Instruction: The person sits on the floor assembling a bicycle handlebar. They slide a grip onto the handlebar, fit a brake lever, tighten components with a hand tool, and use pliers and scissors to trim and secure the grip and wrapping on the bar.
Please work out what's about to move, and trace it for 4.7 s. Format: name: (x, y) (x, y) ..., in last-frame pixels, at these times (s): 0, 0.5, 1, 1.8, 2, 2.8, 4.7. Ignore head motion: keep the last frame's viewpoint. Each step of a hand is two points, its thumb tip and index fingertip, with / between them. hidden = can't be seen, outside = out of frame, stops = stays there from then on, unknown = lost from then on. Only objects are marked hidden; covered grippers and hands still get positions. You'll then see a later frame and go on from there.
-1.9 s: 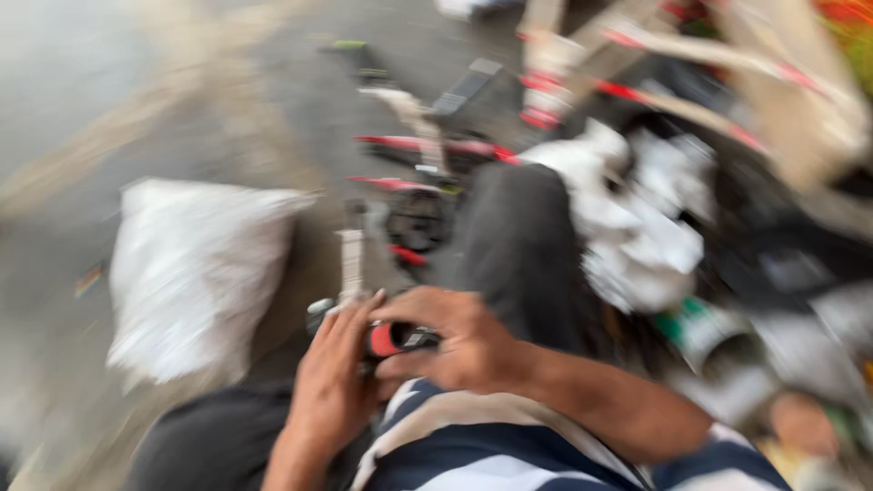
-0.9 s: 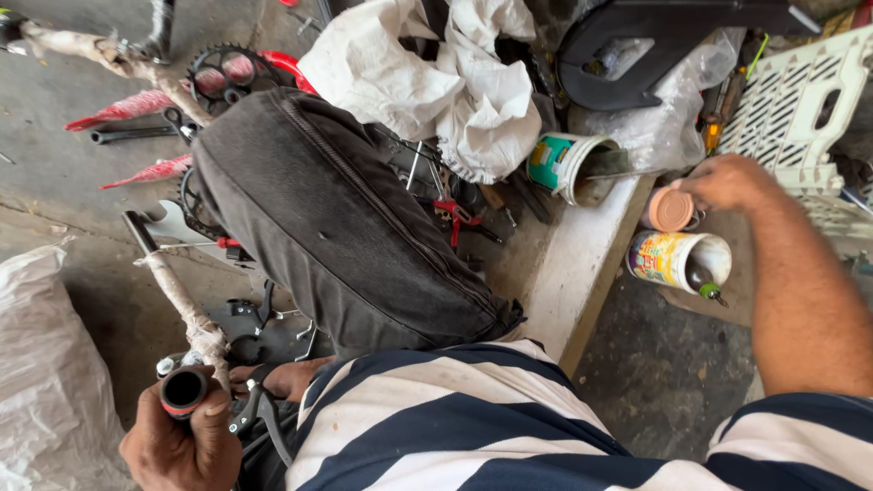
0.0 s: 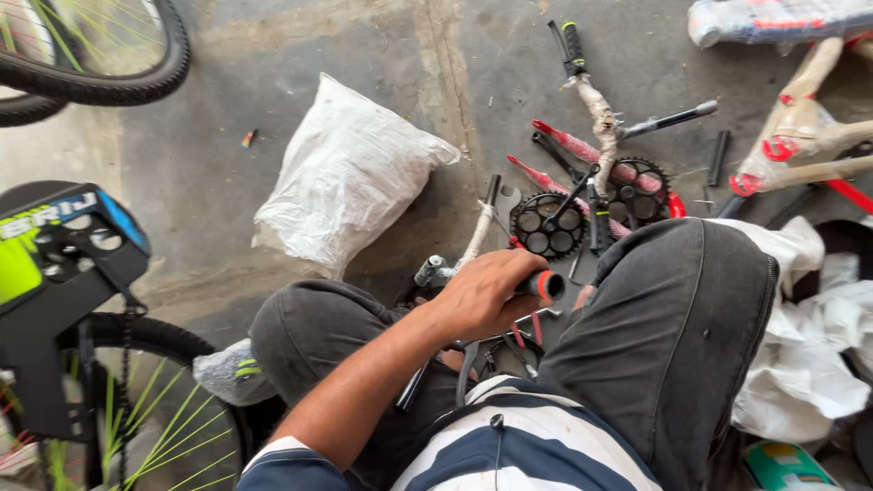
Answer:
black handlebar grip with red ends: (535, 284) (519, 285) (512, 280) (515, 280) (519, 282) (520, 280) (514, 285)
dark oil bottle with green cap: outside (797, 285) (585, 246) (571, 257) (568, 262) (574, 256) hidden
left hand: (543, 304)/(542, 268) (530, 308)/(525, 274) (523, 310)/(524, 263) (520, 298)/(521, 261) (523, 294)/(521, 264) (525, 294)/(528, 262) (551, 317)/(527, 276)
right hand: (789, 415)/(798, 426) (840, 327)/(819, 267) (597, 273)/(636, 224) (578, 283)/(626, 219) (573, 287)/(616, 222) (577, 284)/(616, 222) unknown

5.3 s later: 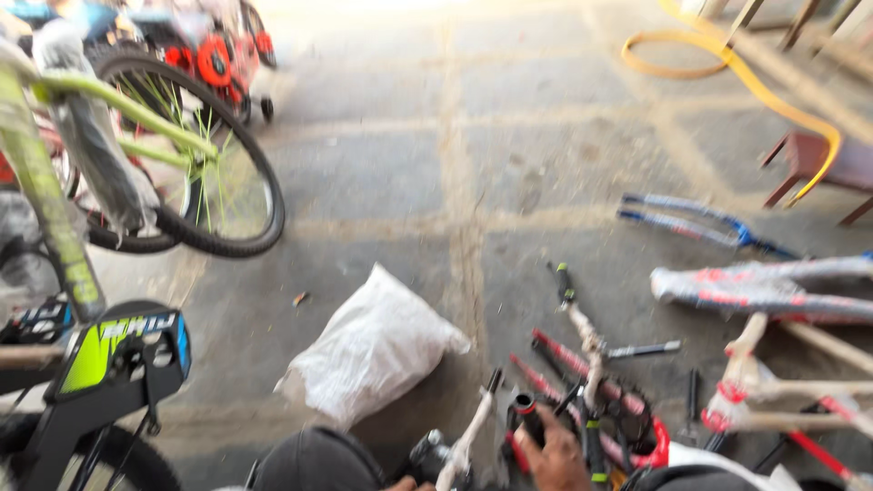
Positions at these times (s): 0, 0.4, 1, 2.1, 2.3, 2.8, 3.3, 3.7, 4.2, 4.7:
black handlebar grip with red ends: (525, 426) (581, 407) (619, 415) (512, 387) (516, 407) (523, 422) (527, 428) (508, 412) (481, 389) (453, 364)
paper-wrapped bicycle handlebar with stem: (458, 453) (492, 431) (463, 372) (375, 356) (385, 368) (391, 382) (388, 398) hidden hidden hidden
left hand: outside (453, 466)/(454, 450) (494, 342)/(474, 340) (514, 419)/(503, 399) (527, 430)/(516, 414) (534, 436)/(525, 421) (546, 454)/(534, 425) (503, 439)/(507, 418) (504, 437)/(507, 406) (470, 400)/(465, 377)
right hand: (516, 425)/(528, 397) (556, 406)/(570, 383) (603, 432)/(614, 396) (543, 399)/(501, 363) (560, 426)/(518, 388) (550, 440)/(543, 414) (552, 443)/(552, 422) (446, 431)/(461, 393) (396, 406)/(427, 379) (464, 336)/(460, 330)

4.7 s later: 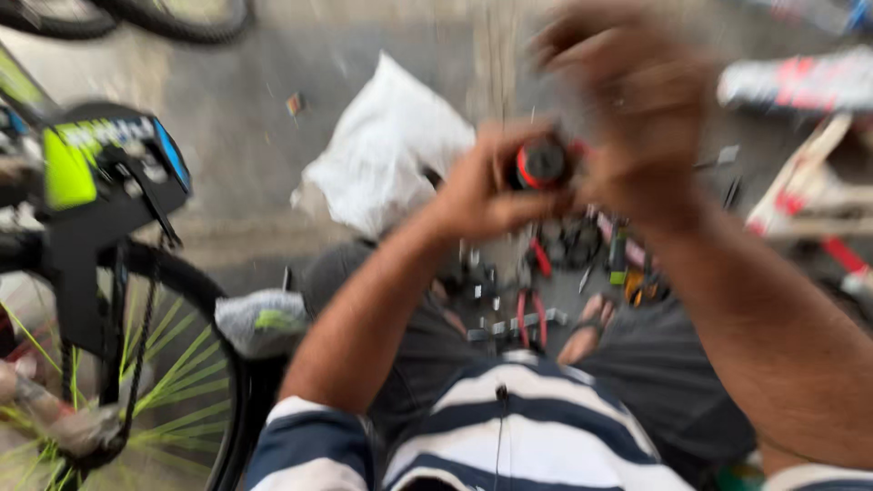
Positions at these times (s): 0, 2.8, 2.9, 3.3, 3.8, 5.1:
black handlebar grip with red ends: (540, 162) (576, 168) (581, 168) (575, 175) (562, 165) (511, 170)
paper-wrapped bicycle handlebar with stem: hidden (513, 200) (513, 202) (505, 212) (497, 215) (477, 235)
red-handled pliers: (531, 308) hidden hidden hidden hidden (599, 106)
left hand: (561, 203)/(554, 178) (596, 190)/(570, 176) (597, 193)/(576, 176) (602, 196)/(577, 182) (590, 182)/(571, 166) (550, 189)/(524, 186)
right hand: (583, 120)/(572, 113) (798, 145)/(838, 52) (849, 154)/outside (850, 188)/outside (747, 173)/(790, 85) (650, 147)/(627, 109)

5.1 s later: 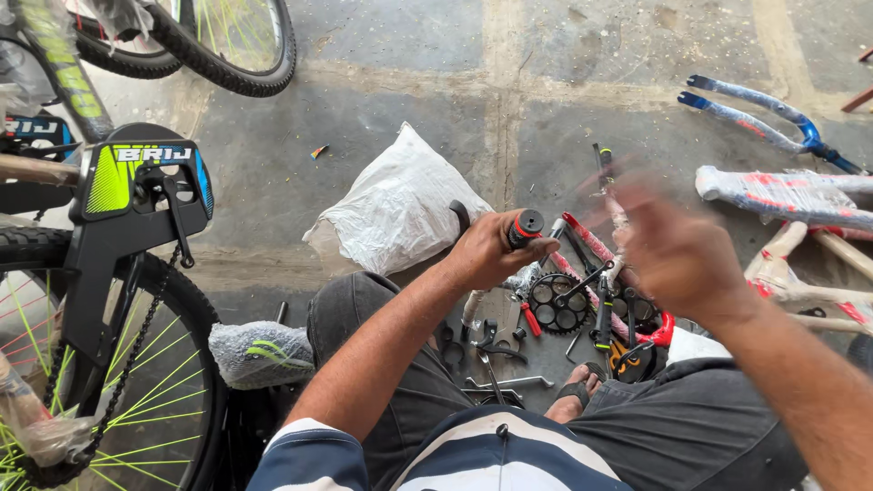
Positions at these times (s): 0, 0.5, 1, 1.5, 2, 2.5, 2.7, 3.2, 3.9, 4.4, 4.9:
black handlebar grip with red ends: (521, 229) (521, 226) (516, 219) (514, 190) (561, 106) (630, 162) (594, 223) (583, 231) hidden hidden hidden
paper-wrapped bicycle handlebar with stem: (484, 284) (487, 287) (485, 282) (488, 276) (558, 237) (580, 242) (555, 264) (550, 216) (492, 200) (494, 190) (503, 204)
red-handled pliers: (600, 184) (622, 219) (571, 225) (544, 303) (510, 318) stops
black brake lever: hidden hidden hidden hidden hidden hidden hidden (494, 337) (494, 337) (490, 332) (579, 292)
left hand: (555, 249)/(531, 245) (552, 246)/(530, 241) (546, 238)/(530, 226) (517, 174)/(527, 188) (555, 41)/(577, 52) (547, 322)/(583, 293) (567, 342)/(581, 326) (576, 175)/(555, 179) (533, 195)/(512, 196) (524, 191)/(508, 185) (527, 209)/(517, 198)
right hand: (644, 221)/(625, 188) (631, 245)/(619, 190) (635, 257)/(623, 206) (533, 307)/(551, 293) (535, 281)/(524, 288) (575, 266)/(557, 278) (562, 279)/(543, 285) (601, 256)/(594, 267) (497, 332)/(499, 318) (488, 323)/(488, 315) (573, 298)/(552, 282)

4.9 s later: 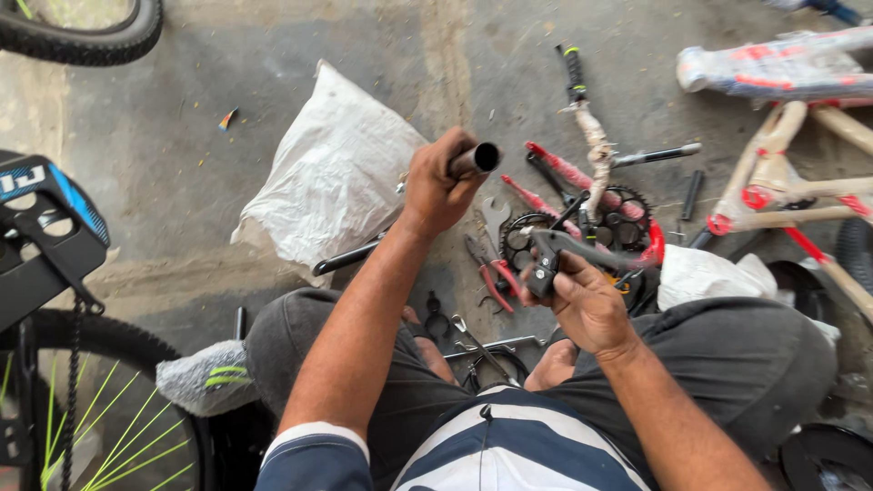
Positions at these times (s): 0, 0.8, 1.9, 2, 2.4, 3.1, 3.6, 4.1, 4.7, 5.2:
paper-wrapped bicycle handlebar with stem: (457, 166) (488, 219) (462, 168) (456, 148) (436, 115) (436, 135) (438, 131) (444, 137) (447, 146) (444, 150)
red-handled pliers: (492, 276) (492, 276) (492, 276) (492, 276) (492, 276) (492, 276) (497, 216) outside (666, 71) outside
black brake lever: (562, 254) (690, 247) (533, 75) (504, 46) (466, 2) (456, 38) (472, 25) (495, 22) (489, 40) (476, 56)
left hand: (487, 167)/(472, 156) (562, 238)/(550, 220) (506, 164)/(491, 145) (499, 141)/(481, 124) (483, 99)/(467, 77) (480, 122)/(471, 106) (481, 117)/(461, 108) (487, 123)/(463, 121) (493, 129)/(474, 115) (492, 135)/(470, 122)
right hand: (557, 269)/(530, 249) (675, 216)/(627, 234) (515, 228)/(537, 205) (483, 246)/(509, 214) (478, 271)/(492, 236) (481, 266)/(486, 262) (501, 223)/(494, 208) (741, 101)/(788, 71) (620, 112)/(616, 72) (641, 113)/(608, 39)

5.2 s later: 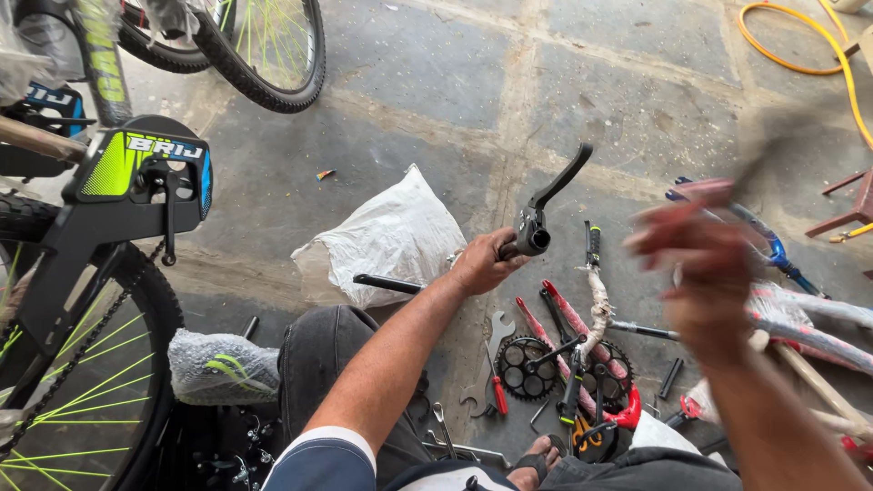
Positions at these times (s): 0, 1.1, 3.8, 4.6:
paper-wrapped bicycle handlebar with stem: (496, 254) (467, 266) hidden (451, 327)
red-handled pliers: (723, 205) (525, 275) (516, 445) (516, 445)
black brake lever: (540, 203) (496, 235) hidden hidden
left hand: (535, 256)/(521, 242) (493, 275)/(471, 221) unknown
right hand: (647, 257)/(636, 214) (531, 312)/(537, 293) outside outside

